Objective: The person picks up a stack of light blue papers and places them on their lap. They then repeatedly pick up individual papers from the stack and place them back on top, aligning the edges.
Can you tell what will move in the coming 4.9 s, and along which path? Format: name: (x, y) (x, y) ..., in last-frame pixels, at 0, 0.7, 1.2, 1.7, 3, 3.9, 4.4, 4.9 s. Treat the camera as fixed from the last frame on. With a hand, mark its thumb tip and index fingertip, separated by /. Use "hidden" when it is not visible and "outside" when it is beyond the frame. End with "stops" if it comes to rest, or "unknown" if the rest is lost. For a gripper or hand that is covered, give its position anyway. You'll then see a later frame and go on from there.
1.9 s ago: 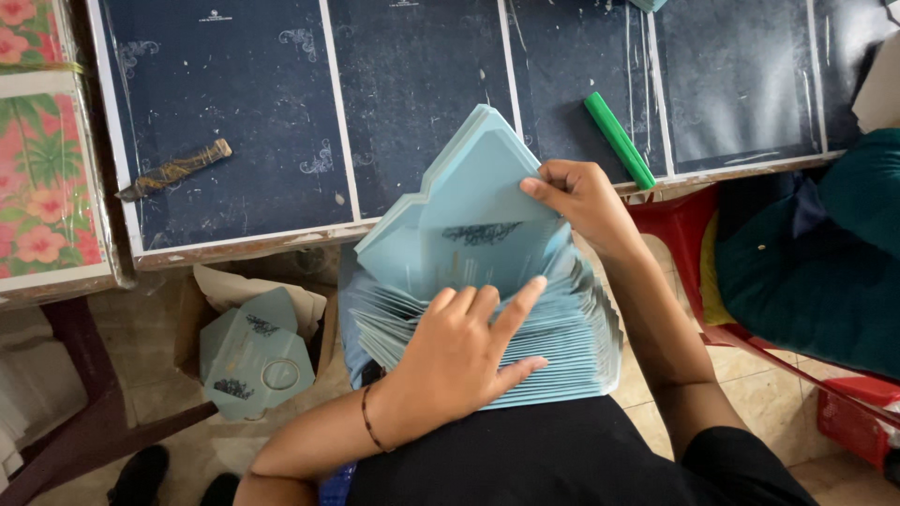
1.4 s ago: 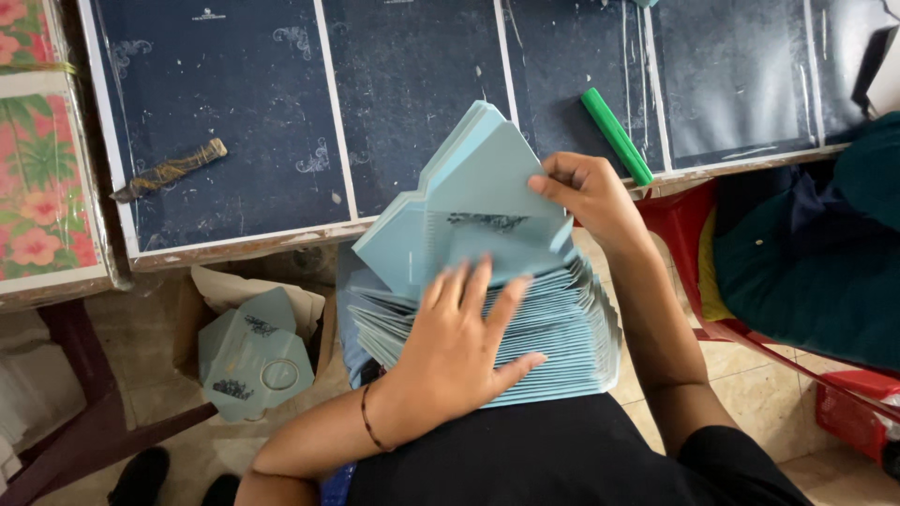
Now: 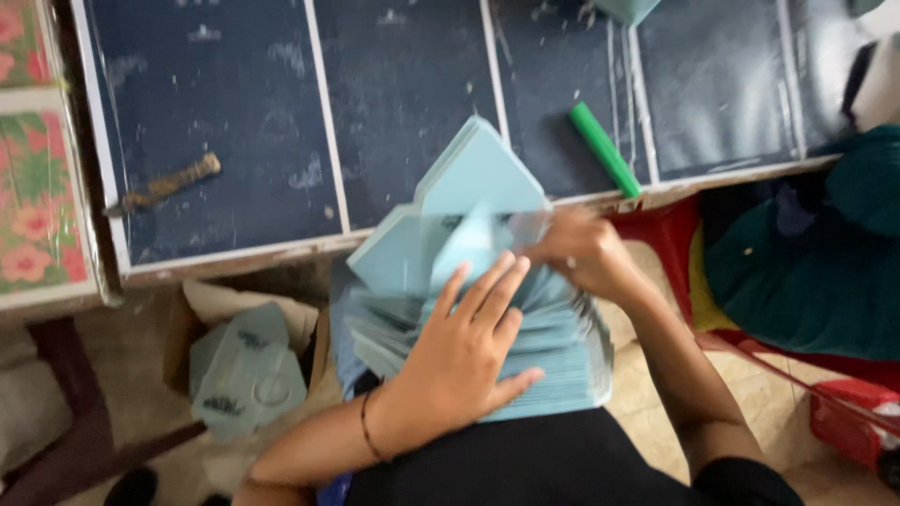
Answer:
left hand: (542, 374)/(513, 318) (546, 372)/(555, 293) (546, 374)/(511, 314) (549, 376)/(513, 314) (548, 376)/(506, 313) (542, 371)/(520, 290) (545, 376)/(521, 291) (546, 374)/(509, 307)
right hand: (536, 250)/(522, 251) (526, 228)/(520, 184) (542, 265)/(533, 254) (538, 287)/(521, 263) (517, 263)/(489, 209) (518, 239)/(491, 191) (531, 215)/(532, 183) (503, 208)/(513, 167)

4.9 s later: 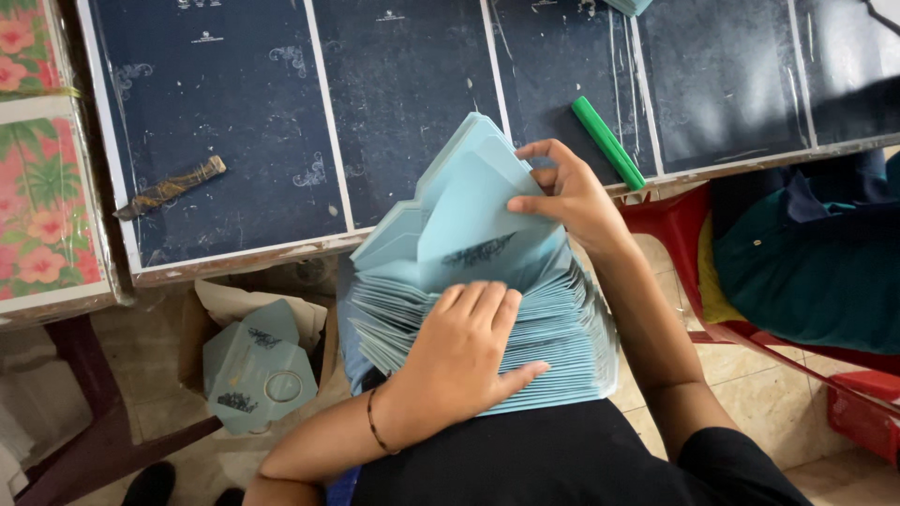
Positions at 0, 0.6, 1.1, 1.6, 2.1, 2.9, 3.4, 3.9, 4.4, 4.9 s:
light blue printed envelope sheet: (482, 236) (477, 238) (502, 87) (489, 43) (492, 88) (506, 132) (518, 226) (474, 239) hidden hidden
left hand: (550, 366)/(513, 300) (550, 369)/(518, 284) (544, 374)/(510, 303) (541, 360)/(505, 287) (542, 358)/(509, 284) (544, 361)/(510, 289) (540, 388)/(518, 333) (551, 383)/(546, 307) (550, 371)/(523, 302) (548, 371)/(526, 291)
right hand: (507, 202)/(516, 160) (513, 207)/(530, 180) (678, 57)/(707, 61) (640, 62)/(681, 39) (653, 90)/(689, 58) (661, 123)/(693, 91) (642, 171)/(651, 152) (525, 219)/(520, 154) (551, 248)/(540, 223) (536, 174)/(555, 193)

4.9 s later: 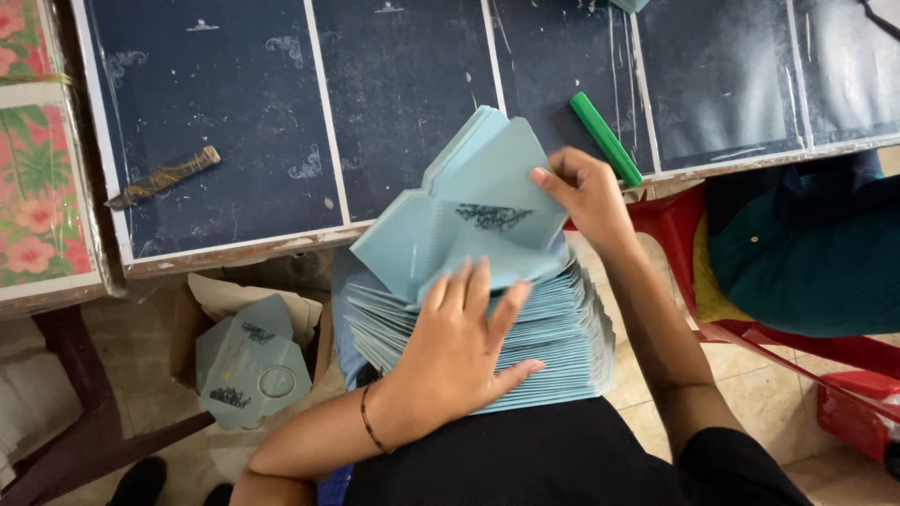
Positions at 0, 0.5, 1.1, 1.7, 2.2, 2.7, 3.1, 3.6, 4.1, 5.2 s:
left hand: (543, 367)/(522, 287) (554, 369)/(528, 270) (552, 362)/(506, 293) (551, 364)/(506, 295) (551, 369)/(514, 283) (554, 366)/(512, 283) (550, 364)/(506, 280) (551, 364)/(511, 283) (547, 363)/(501, 284) (549, 355)/(497, 297)
right hand: (532, 170)/(552, 189) (523, 237)/(500, 191) (519, 235)/(515, 225) (506, 220)/(509, 217) (552, 261)/(520, 237) (543, 293)/(516, 271) (513, 224)/(545, 240) (526, 276)/(501, 220) (523, 186)/(533, 217) (509, 218)/(529, 231)

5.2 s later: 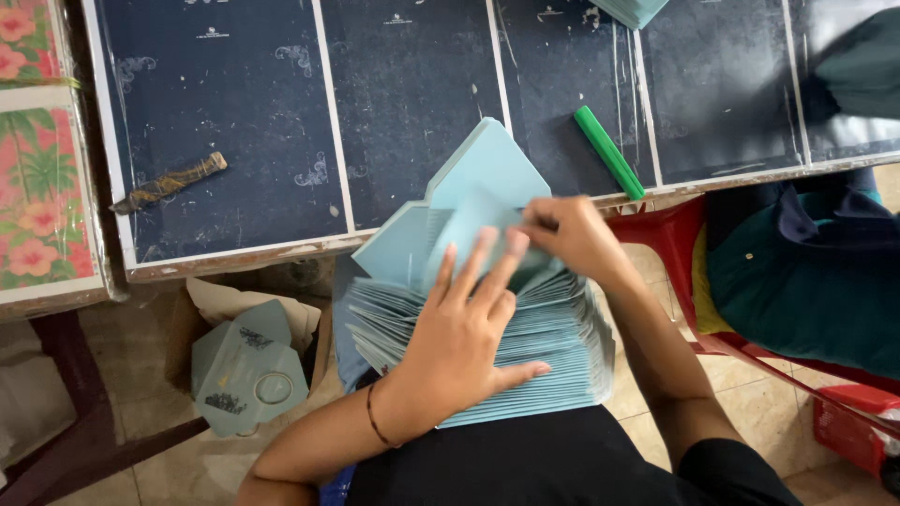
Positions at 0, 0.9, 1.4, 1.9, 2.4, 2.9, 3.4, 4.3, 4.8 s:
left hand: (554, 368)/(501, 308) (556, 377)/(505, 311) (554, 372)/(538, 286) (555, 374)/(519, 283) (554, 383)/(520, 298) (550, 402)/(515, 358) (549, 402)/(508, 353) (552, 388)/(510, 305) (550, 378)/(508, 293)
right hand: (514, 230)/(533, 242) (521, 263)/(503, 209) (532, 230)/(507, 190) (545, 263)/(533, 237) (514, 182)/(546, 205) (504, 160)/(510, 178) (517, 152)/(530, 170) (518, 273)/(502, 221) (522, 280)/(502, 220)

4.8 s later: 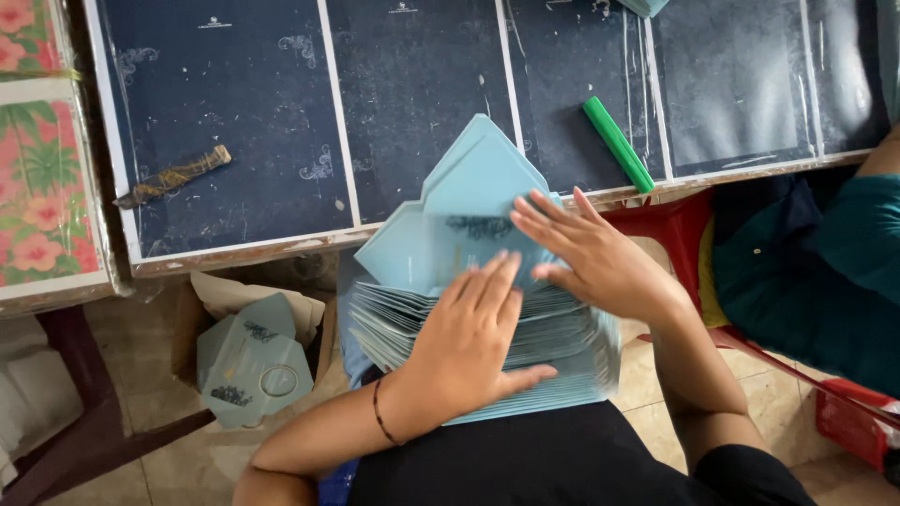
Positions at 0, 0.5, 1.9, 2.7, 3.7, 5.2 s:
left hand: (560, 375)/(517, 288) (559, 371)/(509, 296) (559, 368)/(531, 272) (559, 365)/(518, 284) (557, 362)/(498, 281) (554, 360)/(505, 271)
right hand: (532, 275)/(511, 214) (524, 226)/(554, 243) (541, 168)/(569, 195) (522, 191)/(547, 205) (513, 213)/(554, 215) (512, 219)/(548, 234)

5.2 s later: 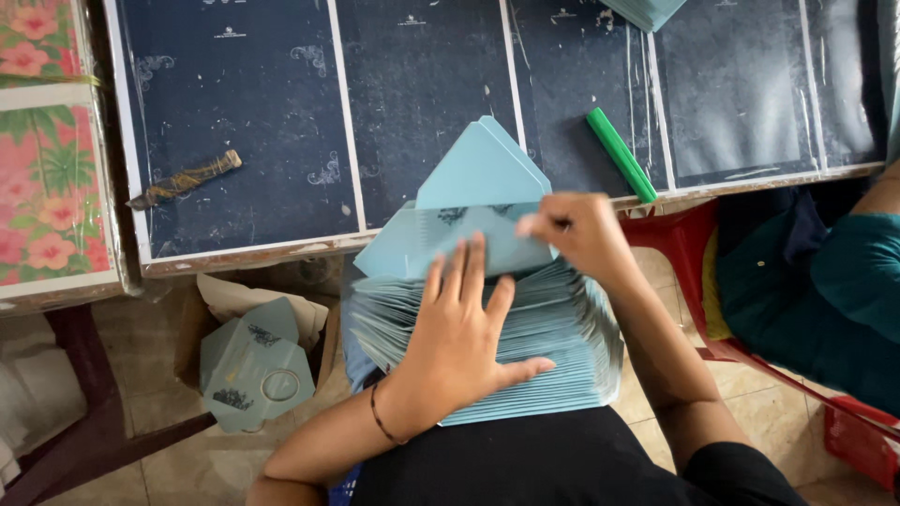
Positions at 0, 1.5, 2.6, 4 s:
left hand: (554, 368)/(507, 278) (550, 354)/(489, 292) (559, 363)/(507, 294) (552, 356)/(502, 263)
right hand: (515, 228)/(550, 243) (523, 211)/(516, 192) (513, 221)/(529, 233) (525, 163)/(531, 168)

